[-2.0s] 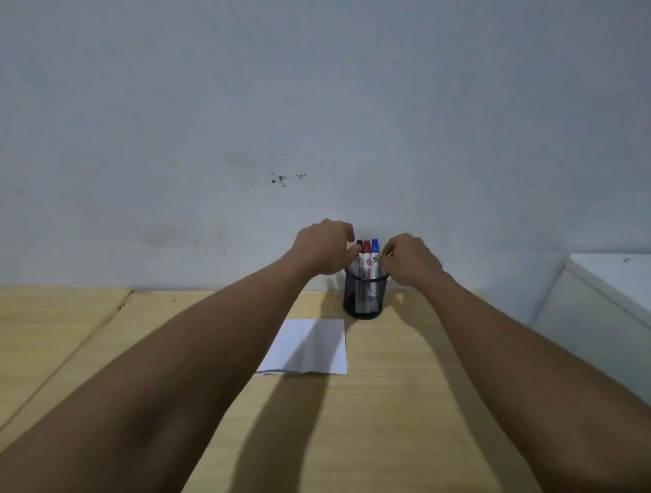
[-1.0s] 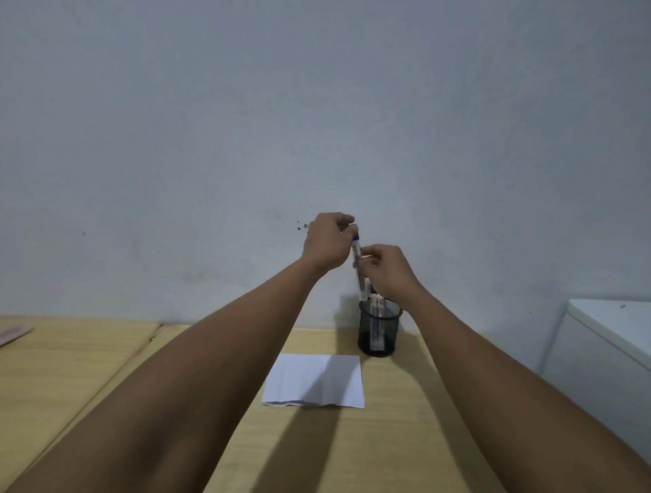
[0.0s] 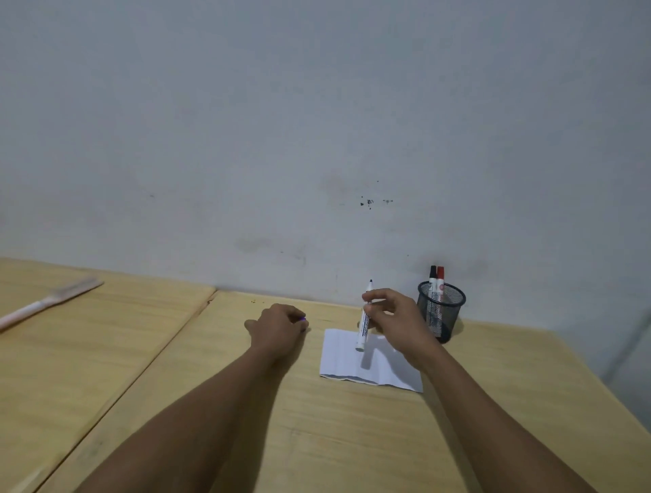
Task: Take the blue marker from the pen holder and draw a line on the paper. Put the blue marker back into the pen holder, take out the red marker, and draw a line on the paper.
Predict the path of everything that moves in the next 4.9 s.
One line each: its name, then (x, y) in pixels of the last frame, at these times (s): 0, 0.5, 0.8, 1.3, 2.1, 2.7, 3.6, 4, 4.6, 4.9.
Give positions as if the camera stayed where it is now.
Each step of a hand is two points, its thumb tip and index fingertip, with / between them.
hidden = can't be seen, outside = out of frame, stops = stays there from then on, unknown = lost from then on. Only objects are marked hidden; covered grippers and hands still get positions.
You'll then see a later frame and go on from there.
blue marker: (365, 316) (355, 293) (358, 310) (357, 308) (356, 308) (362, 306) (433, 260) (454, 247) (458, 283) (450, 298)
blue marker cap: (303, 320) (303, 319) (303, 319) (303, 319) (303, 319) (303, 319) (383, 267) (425, 252) (468, 256) (454, 274)
left hand: (304, 317)/(304, 316) (332, 350)/(329, 334) (331, 352)/(330, 343) (331, 356)/(332, 340) (332, 358)/(329, 343) (333, 362)/(324, 345) (377, 268)/(384, 264) (430, 255)/(428, 247) (449, 265)/(450, 255) (441, 266)/(443, 265)
right hand: (369, 307)/(363, 300) (339, 294)/(340, 305) (339, 312)/(339, 320) (334, 315)/(335, 320) (331, 314)/(334, 322) (341, 309)/(341, 317) (404, 256)/(397, 264) (455, 244)/(463, 250) (459, 272)/(468, 243) (463, 279)/(454, 260)

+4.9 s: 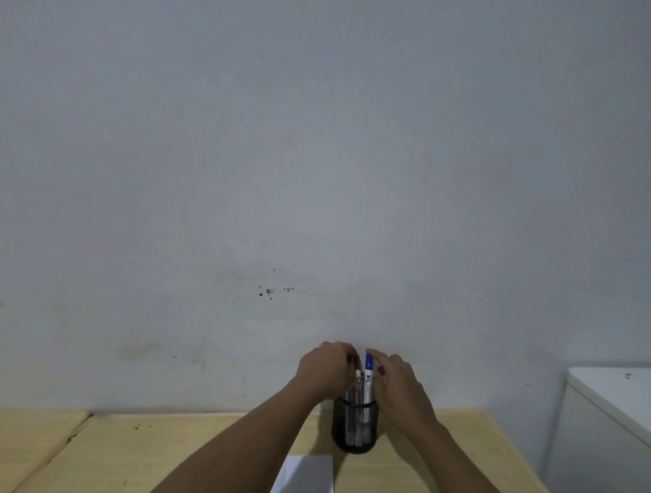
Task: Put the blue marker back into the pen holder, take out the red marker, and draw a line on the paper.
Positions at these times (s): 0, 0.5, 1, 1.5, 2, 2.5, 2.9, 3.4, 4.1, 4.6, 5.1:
red marker: (359, 396) (356, 380) (315, 340) (274, 415) (276, 419) (264, 426) (263, 424) (260, 425) (274, 398) (311, 352) (347, 328)
blue marker cap: (368, 362) (363, 362) (358, 361) stops
red marker cap: (357, 363) (351, 346) (270, 332) (239, 379) (210, 423) (182, 465) (182, 465) (182, 465) (184, 461) (253, 379) (296, 360)
left hand: (351, 357)/(355, 354) (356, 344)/(353, 339) (261, 324)/(266, 331) (191, 418)/(191, 417) (201, 491)/(196, 466) outside outside/(223, 485) outside (206, 474)/(193, 449) (249, 385)/(258, 378) (296, 368)/(299, 354)
right hand: (376, 368)/(367, 346) (366, 353)/(363, 337) (287, 336)/(286, 332) (239, 429)/(242, 412) (246, 423)/(247, 435) (231, 436)/(234, 454) (228, 434)/(232, 453) (226, 438)/(229, 459) (246, 400)/(243, 415) (276, 349)/(270, 369) (305, 329)/(301, 356)

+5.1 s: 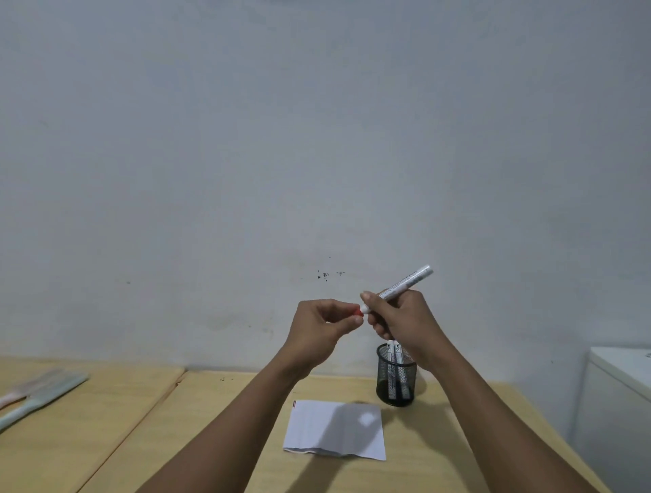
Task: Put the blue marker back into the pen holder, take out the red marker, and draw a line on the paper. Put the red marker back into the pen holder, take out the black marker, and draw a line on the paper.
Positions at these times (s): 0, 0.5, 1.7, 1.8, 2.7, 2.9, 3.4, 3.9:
red marker: (396, 290) (404, 301) (402, 358) stops
black marker: (392, 368) hidden (385, 344) (380, 326) (345, 328) (339, 348) (327, 376) (332, 382)
red marker cap: (359, 312) (380, 305) (400, 332) stops
black marker cap: hidden hidden (381, 318) (372, 300) (312, 327) (305, 344) (287, 369) (267, 398)
left hand: (360, 316)/(361, 308) (382, 308)/(384, 300) (386, 315)/(387, 308) (378, 298)/(378, 288) (312, 322)/(311, 326) (307, 337)/(305, 344) (287, 356)/(285, 367) (281, 395)/(276, 381)
right hand: (365, 291)/(361, 311) (391, 317)/(392, 298) (410, 324)/(408, 318) (395, 317)/(396, 313) (329, 326)/(328, 321) (320, 350)/(317, 338) (313, 380)/(307, 369) (312, 378)/(319, 382)

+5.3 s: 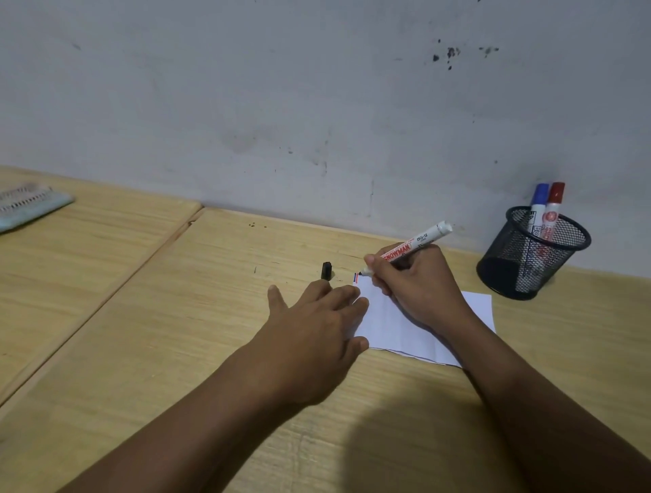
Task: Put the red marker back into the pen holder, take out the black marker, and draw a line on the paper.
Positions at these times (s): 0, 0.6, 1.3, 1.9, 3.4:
black marker: (406, 248) (406, 249) (513, 195) (646, 140) (608, 201)
black marker cap: (327, 270) (327, 270) (327, 269) (472, 165) (609, 159)
left hand: (366, 333)/(367, 292) (366, 332)/(366, 294) (362, 265)/(332, 245) (489, 167)/(507, 152) (576, 273)/(551, 202)
right hand: (367, 253)/(370, 268) (367, 257)/(371, 273) (457, 185)/(448, 195) (560, 129)/(537, 157) (609, 187)/(630, 134)

